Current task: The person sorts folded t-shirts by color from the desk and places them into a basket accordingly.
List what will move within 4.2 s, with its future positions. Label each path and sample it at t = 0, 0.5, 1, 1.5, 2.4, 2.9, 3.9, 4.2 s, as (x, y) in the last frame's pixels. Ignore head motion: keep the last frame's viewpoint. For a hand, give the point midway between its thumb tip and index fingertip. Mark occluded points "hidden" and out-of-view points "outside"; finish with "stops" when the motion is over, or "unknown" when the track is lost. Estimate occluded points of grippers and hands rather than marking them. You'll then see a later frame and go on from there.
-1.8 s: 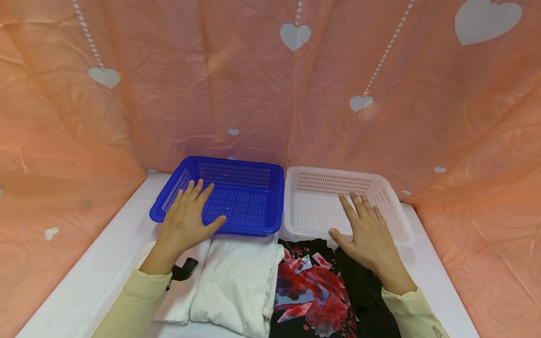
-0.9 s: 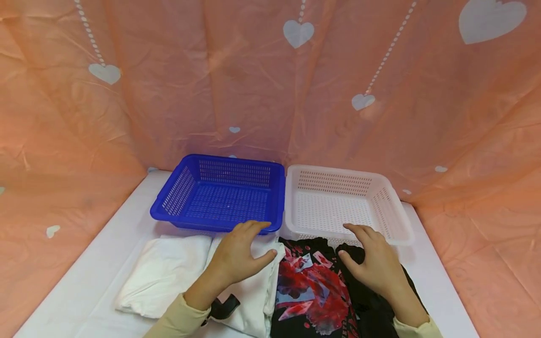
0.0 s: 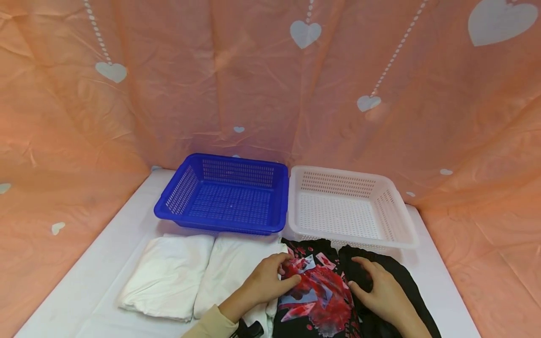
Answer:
left hand: (294, 268) (295, 275) (294, 280) (296, 284) (292, 290) (292, 289) (300, 287) (302, 286)
right hand: (346, 271) (342, 279) (339, 280) (334, 283) (328, 286) stops

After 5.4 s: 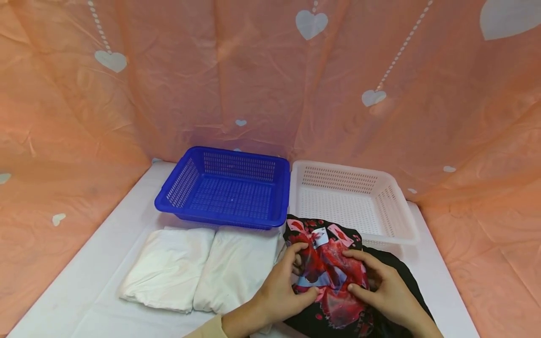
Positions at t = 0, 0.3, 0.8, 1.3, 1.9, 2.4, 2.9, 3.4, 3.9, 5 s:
black t-shirt with red floral print: (326, 277) (329, 268) (332, 251) (333, 241) (333, 233) (339, 217) (344, 201) (347, 184) (346, 185) (339, 197)
left hand: (310, 267) (312, 261) (314, 249) (314, 240) (315, 234) (318, 218) (322, 201) (326, 187) (326, 185) (323, 197)
right hand: (342, 269) (347, 262) (352, 249) (354, 243) (352, 236) (360, 222) (363, 205) (364, 191) (360, 189) (350, 199)

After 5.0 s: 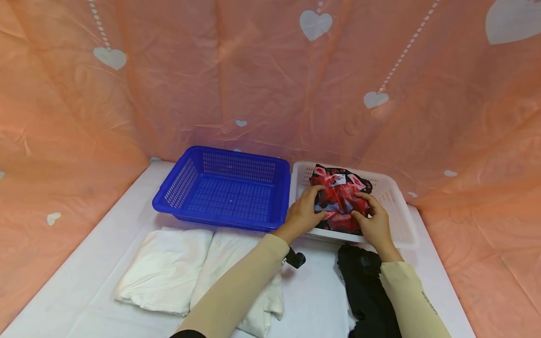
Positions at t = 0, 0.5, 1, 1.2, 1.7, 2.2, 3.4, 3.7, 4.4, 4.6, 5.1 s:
black t-shirt with red floral print: (340, 199) (339, 202) (336, 206) (335, 208) stops
left hand: (323, 199) (322, 202) (318, 206) (317, 207) (316, 210) (317, 212) (319, 209) (325, 206) (354, 248) (352, 263) (347, 277)
right hand: (351, 202) (349, 204) (347, 207) (346, 208) (343, 211) (342, 214) (345, 211) (353, 208) (383, 257) (385, 270) (396, 282)

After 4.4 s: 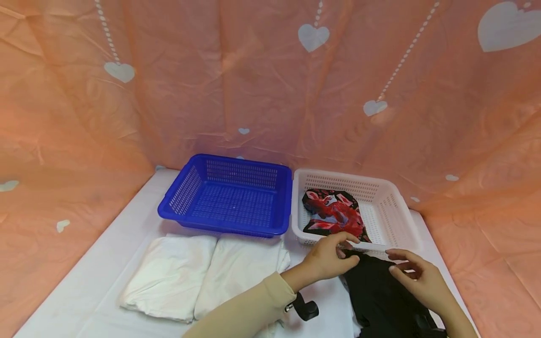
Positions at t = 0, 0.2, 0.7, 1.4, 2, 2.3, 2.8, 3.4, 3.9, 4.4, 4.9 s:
plain black folded t-shirt: (386, 298) (386, 298) (386, 298) (378, 293) (374, 290) (373, 292) (371, 294) (366, 298) (365, 296) (361, 286) (362, 256)
left hand: (356, 252) (354, 267) (349, 282) (362, 289) (361, 289) (361, 290) (362, 292) (354, 290) (355, 283) (357, 272) (355, 245)
right hand: (385, 261) (388, 274) (399, 287) (394, 293) (388, 292) (387, 293) (385, 294) (380, 291) (380, 284) (386, 274) (392, 247)

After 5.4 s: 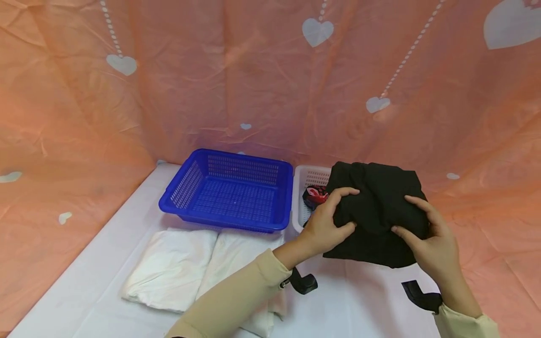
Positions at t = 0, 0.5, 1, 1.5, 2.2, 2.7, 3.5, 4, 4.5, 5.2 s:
plain black folded t-shirt: (374, 213) (364, 191) (355, 189) (348, 197) (344, 206) (342, 211) stops
left hand: (354, 208) (343, 187) (335, 183) (329, 190) (326, 197) (326, 204) (323, 204) (330, 203) (319, 209) (284, 233)
right hand: (397, 214) (386, 191) (375, 192) (364, 198) (358, 199) (353, 201) (353, 203) (356, 202) (347, 213) (330, 232)

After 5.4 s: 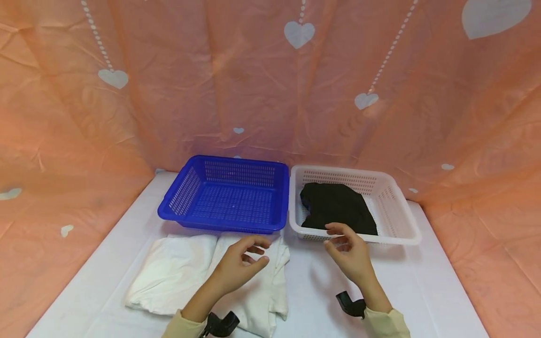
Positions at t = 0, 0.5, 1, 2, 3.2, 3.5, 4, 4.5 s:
white folded t-shirt: (249, 286) (249, 286) (249, 286) (244, 275) (243, 277) (243, 271) (242, 264) (245, 228)
left hand: (266, 251) (228, 257) (219, 259) (228, 265) (232, 264) (234, 262) (234, 262) (228, 243)
right hand: (322, 236) (303, 251) (286, 261) (265, 270) (257, 272) (258, 269) (258, 270) (267, 250)

